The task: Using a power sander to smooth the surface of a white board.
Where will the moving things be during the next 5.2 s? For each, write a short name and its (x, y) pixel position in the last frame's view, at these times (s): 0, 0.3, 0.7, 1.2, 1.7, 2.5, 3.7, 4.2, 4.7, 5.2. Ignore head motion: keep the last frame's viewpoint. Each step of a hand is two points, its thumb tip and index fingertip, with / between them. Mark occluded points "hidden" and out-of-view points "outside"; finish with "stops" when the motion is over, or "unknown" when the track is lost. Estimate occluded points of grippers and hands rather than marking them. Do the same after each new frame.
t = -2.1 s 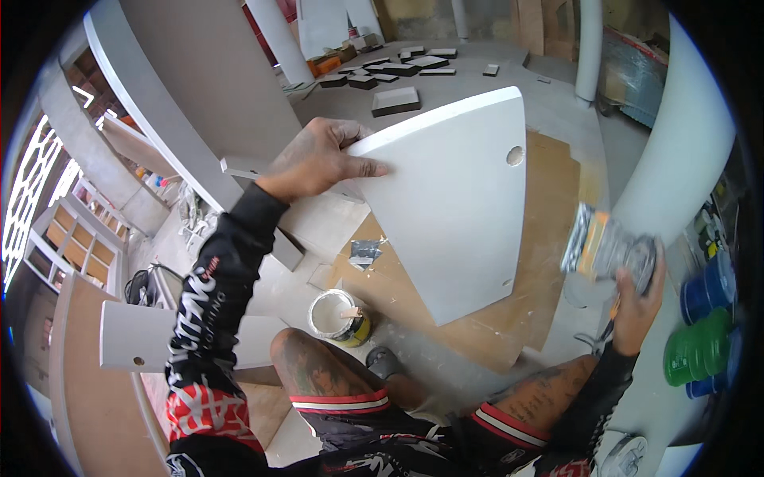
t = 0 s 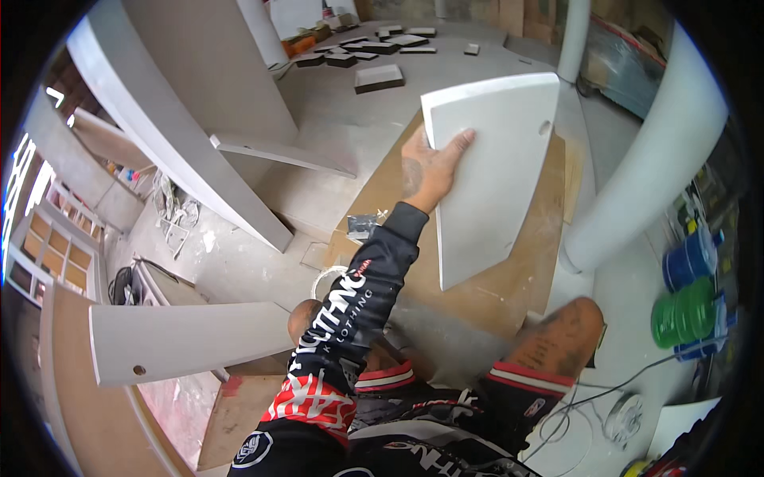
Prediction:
orange and gray power sander: hidden hidden (596, 52) (575, 59) (488, 59) (583, 58) (589, 64) (535, 84) (565, 86) (531, 88)
white board with two hinge holes: (487, 173) (501, 172) (504, 173) (512, 177) (511, 173) (513, 175) (509, 170) (501, 198) (497, 184) (494, 205)
left hand: (471, 131)/(458, 123) (484, 140)/(474, 126) (491, 149)/(480, 134) (498, 154)/(488, 138) (499, 152)/(489, 139) (494, 154)/(482, 136) (484, 146)/(468, 131) (482, 153)/(465, 134) (482, 148)/(463, 130) (472, 147)/(458, 130)

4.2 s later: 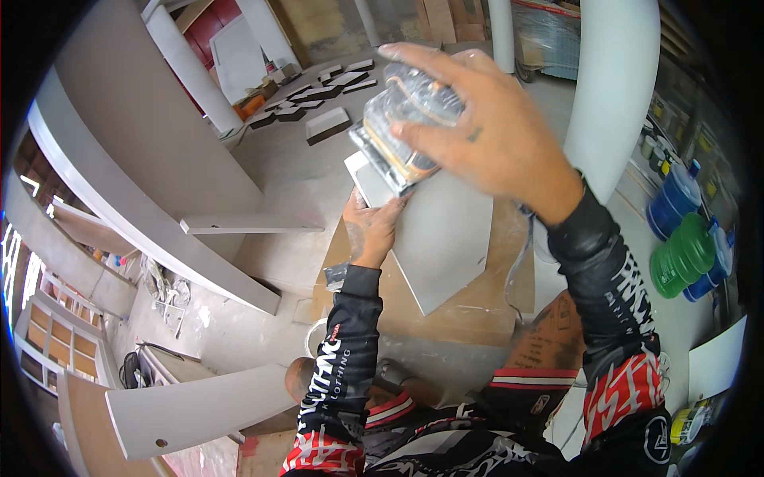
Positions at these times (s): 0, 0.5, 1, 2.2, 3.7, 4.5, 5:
orange and gray power sander: (403, 125) (447, 108) (401, 130) (444, 116) (431, 116) (401, 120) (464, 100)
white board with two hinge holes: (436, 227) (429, 215) (432, 235) (429, 216) (429, 217) (423, 246) (430, 208)
left hand: (407, 191)/(389, 177) (405, 187)/(386, 175) (397, 188)/(382, 176) (395, 187)/(373, 173) (392, 190)/(373, 179) (380, 193)/(363, 181) (384, 187)/(364, 176)
right hand: (412, 129)/(399, 57) (452, 107)/(451, 43) (407, 145)/(404, 66) (452, 127)/(453, 58) (434, 124)/(434, 55) (394, 155)/(392, 77) (458, 98)/(468, 38)

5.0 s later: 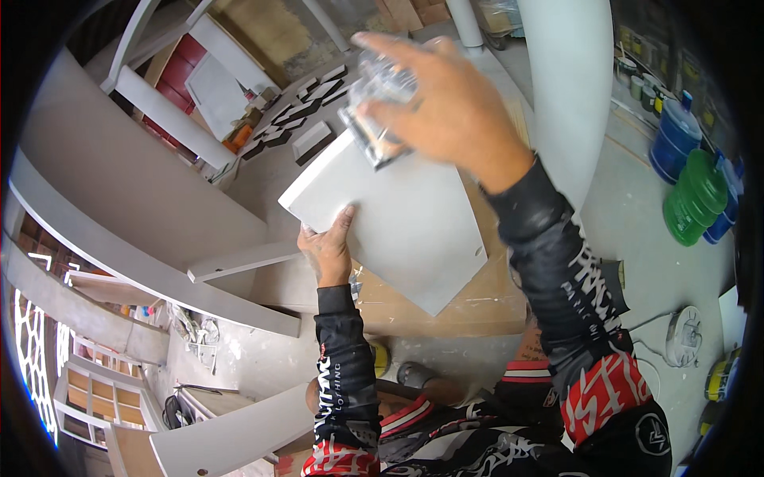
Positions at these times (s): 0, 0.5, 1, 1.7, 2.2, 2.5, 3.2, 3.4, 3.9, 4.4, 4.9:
orange and gray power sander: (382, 107) (416, 80) (384, 105) (389, 97) (312, 171) (418, 75) (275, 176) (281, 151) (409, 74) (330, 112) (316, 121)
white board with two hinge holes: (400, 215) (393, 205) (396, 211) (388, 216) (397, 228) (386, 215) (411, 262) (408, 144) (390, 201) (387, 214) (391, 211)
left hand: (348, 206)/(330, 199) (349, 206)/(331, 202) (353, 201)/(337, 196) (363, 193)/(349, 182) (362, 196)/(345, 184) (358, 197)/(346, 185) (348, 205)/(332, 196) (342, 209)/(325, 202) (348, 198)/(334, 194) (356, 200)/(340, 194) (355, 203)/(342, 198)
right hand: (376, 107)/(367, 41) (413, 69)/(412, 22) (378, 101)/(368, 37) (394, 76)/(380, 28) (328, 151)/(279, 94) (416, 51)/(408, 14) (284, 202)/(246, 132) (289, 192)/(261, 128) (397, 57)/(393, 8) (302, 95)/(293, 79) (270, 111)/(298, 101)

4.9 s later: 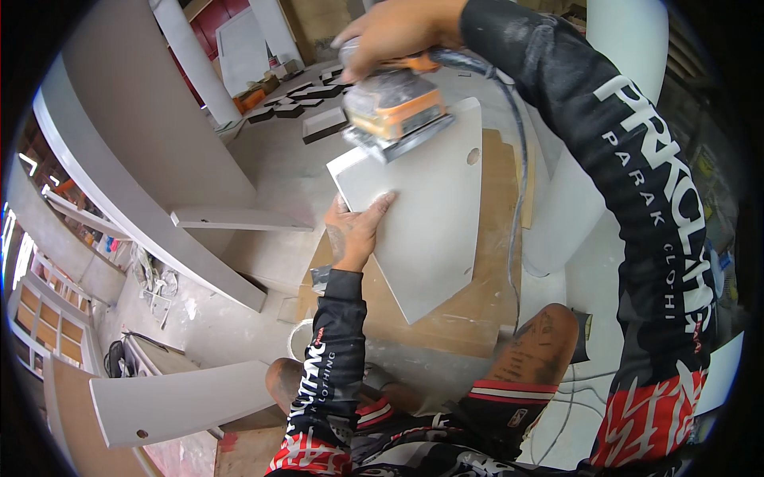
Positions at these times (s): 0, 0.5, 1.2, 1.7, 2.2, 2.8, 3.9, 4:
orange and gray power sander: (394, 105) (543, 114) (508, 272) (512, 279) (510, 278) (517, 279) hidden hidden
white board with two hinge holes: (420, 212) (419, 204) (419, 217) (396, 228) (275, 241) (200, 286) (214, 299) (213, 297)
left hand: (391, 194)/(376, 185) (376, 182)/(363, 171) (396, 119)/(375, 105) (383, 130)/(360, 115) (179, 120)/(175, 100) (180, 253)/(167, 238) (188, 270)/(179, 259) (187, 268)/(178, 258)
right hand: (356, 77)/(383, 80) (555, 104)/(558, 65) (526, 276)/(539, 256) stops

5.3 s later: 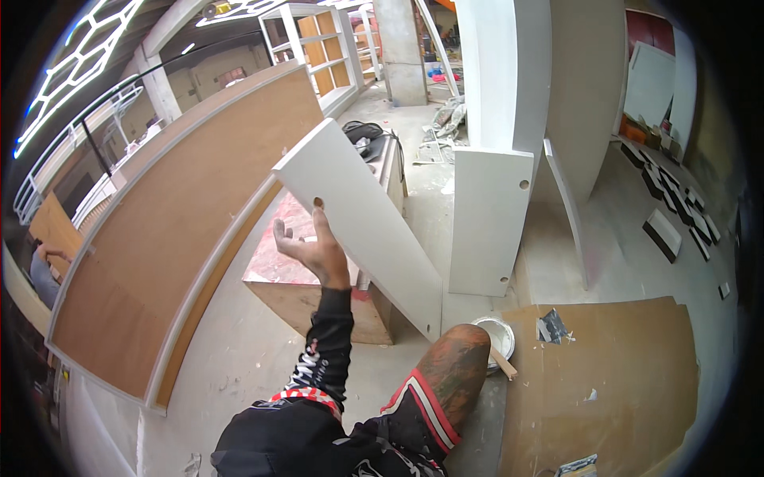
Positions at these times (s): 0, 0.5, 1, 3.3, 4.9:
orange and gray power sander: (578, 467) outside outside outside hidden
white board with two hinge holes: (364, 221) (367, 229) (365, 231) (601, 336) (581, 391)
left hand: (316, 211)/(284, 218) (328, 192)/(332, 195) (329, 188)/(337, 194) (687, 196)/(687, 191) (576, 357)/(574, 359)

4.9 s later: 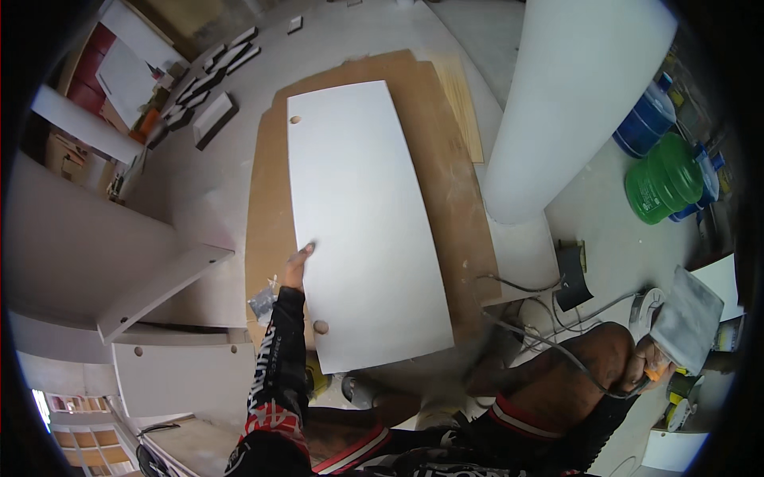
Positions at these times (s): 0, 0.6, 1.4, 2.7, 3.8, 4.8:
orange and gray power sander: (680, 324) (706, 348) (446, 317) (447, 301) (437, 283) (380, 296)
white board with two hinge holes: (361, 227) (403, 230) (394, 255) stops
gray sandpaper piece: (263, 305) (263, 305) (263, 305) (263, 305) (265, 300) (252, 290)
left hand: (310, 246)/(317, 243) (361, 237)/(356, 240) (445, 418)/(448, 394) (453, 334)/(451, 325) (260, 293)/(254, 297) (241, 294)/(237, 290)
right hand: (669, 364)/(673, 330) (688, 360)/(687, 318) (452, 317)/(462, 279) (442, 303)/(461, 266) (437, 283)/(450, 246) (379, 301)/(376, 262)

